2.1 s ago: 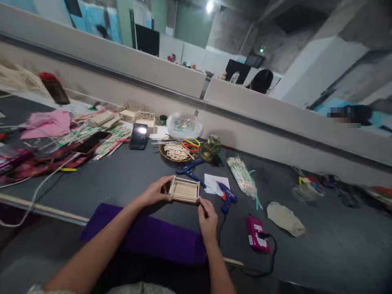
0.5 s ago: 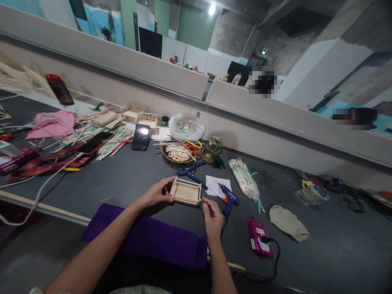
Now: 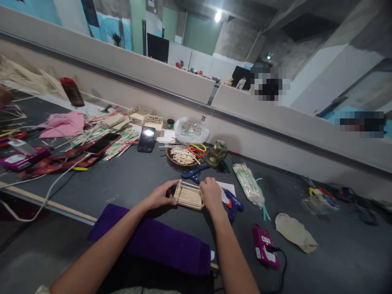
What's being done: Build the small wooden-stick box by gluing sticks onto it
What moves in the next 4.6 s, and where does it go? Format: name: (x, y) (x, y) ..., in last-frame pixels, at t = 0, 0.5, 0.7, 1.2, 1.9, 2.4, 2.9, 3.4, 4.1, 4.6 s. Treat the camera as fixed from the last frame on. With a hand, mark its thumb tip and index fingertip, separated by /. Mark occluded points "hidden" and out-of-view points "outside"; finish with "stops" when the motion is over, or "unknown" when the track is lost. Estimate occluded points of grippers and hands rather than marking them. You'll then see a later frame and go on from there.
right hand: (202, 186)/(200, 189) (230, 184)/(228, 188) (241, 179)/(236, 186) (206, 138)/(204, 139) (193, 117)/(195, 119) (209, 137)/(209, 133) (209, 203)/(208, 191) (207, 209)/(205, 193) (208, 212)/(204, 196) (207, 212)/(204, 196)

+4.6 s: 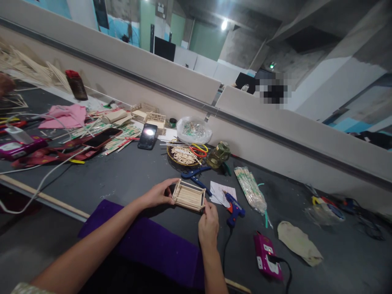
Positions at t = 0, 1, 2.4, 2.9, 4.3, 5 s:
small wooden-stick box: (189, 196) (188, 192) (181, 186) (179, 186) (180, 192) (179, 191)
left hand: (175, 203)/(180, 181) (174, 196)/(176, 178) (169, 181)/(166, 189) (165, 177)/(161, 174) (178, 175)/(180, 172) (172, 179)/(173, 178)
right hand: (207, 215)/(204, 198) (204, 207)/(203, 197) (198, 186)/(195, 194) (201, 189)/(198, 190) (196, 189)/(197, 185) (204, 188)/(203, 186)

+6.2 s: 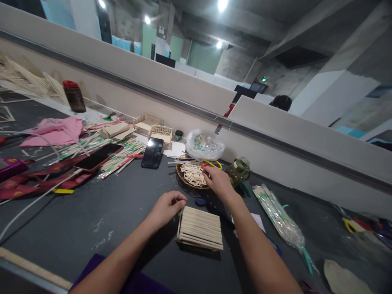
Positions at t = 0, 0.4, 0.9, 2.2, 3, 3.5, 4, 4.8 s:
short wooden stick: (200, 166) (206, 207) (197, 215) (193, 218) (203, 212) (217, 202) (206, 180) hidden
left hand: (185, 202)/(187, 203) (191, 205)/(190, 202) (188, 194)/(185, 202) (189, 197)/(184, 204) (191, 206)/(190, 209) (193, 207)/(191, 206) (178, 193)/(178, 196) unknown
right hand: (205, 175)/(203, 175) (219, 209)/(215, 211) (209, 226)/(204, 226) (206, 232)/(201, 230) (219, 214)/(216, 216) (231, 210)/(229, 212) (211, 182)/(212, 183) (236, 237)/(227, 238)

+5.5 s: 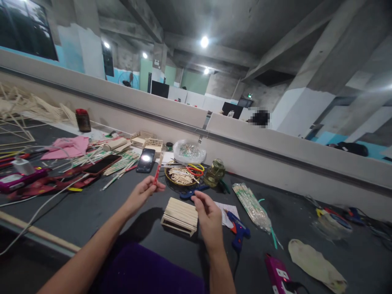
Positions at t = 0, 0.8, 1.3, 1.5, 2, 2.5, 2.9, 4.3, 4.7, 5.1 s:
long wooden chopstick: (158, 170) (164, 183) (162, 185) (161, 186) (164, 185) (164, 189) (164, 192) hidden hidden hidden
long wooden chopstick: (157, 170) (163, 183) (161, 185) (160, 186) (163, 185) (163, 189) (162, 191) hidden hidden hidden
clear and red chopstick wrapper: (156, 175) (161, 193) (158, 198) (157, 199) (159, 195) (159, 199) (159, 199) (190, 143) stops
left hand: (159, 186)/(159, 187) (162, 198)/(164, 199) (162, 198)/(159, 207) (161, 199)/(159, 207) (162, 200)/(162, 204) (162, 202)/(165, 203) (162, 201)/(164, 204) (188, 143)/(188, 145) unknown
right hand: (197, 199)/(195, 193) (161, 186)/(161, 191) (158, 196)/(158, 200) (159, 195)/(158, 200) (161, 190)/(160, 194) (166, 181)/(162, 184) (165, 185)/(163, 193) unknown

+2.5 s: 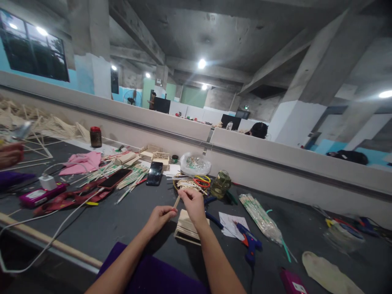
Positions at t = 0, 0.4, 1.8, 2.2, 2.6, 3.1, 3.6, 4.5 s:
long wooden chopstick: (178, 200) (179, 202) hidden hidden hidden (209, 179) (190, 201) (197, 213)
long wooden chopstick: (177, 199) (177, 201) hidden hidden hidden (208, 178) (176, 199) (180, 200)
clear and red chopstick wrapper: (173, 210) (174, 210) (197, 155) (197, 155) (198, 155) hidden hidden hidden
left hand: (177, 212)/(178, 214) (176, 212)/(178, 215) (195, 155)/(195, 157) unknown
right hand: (181, 192)/(176, 195) (181, 195)/(179, 203) unknown

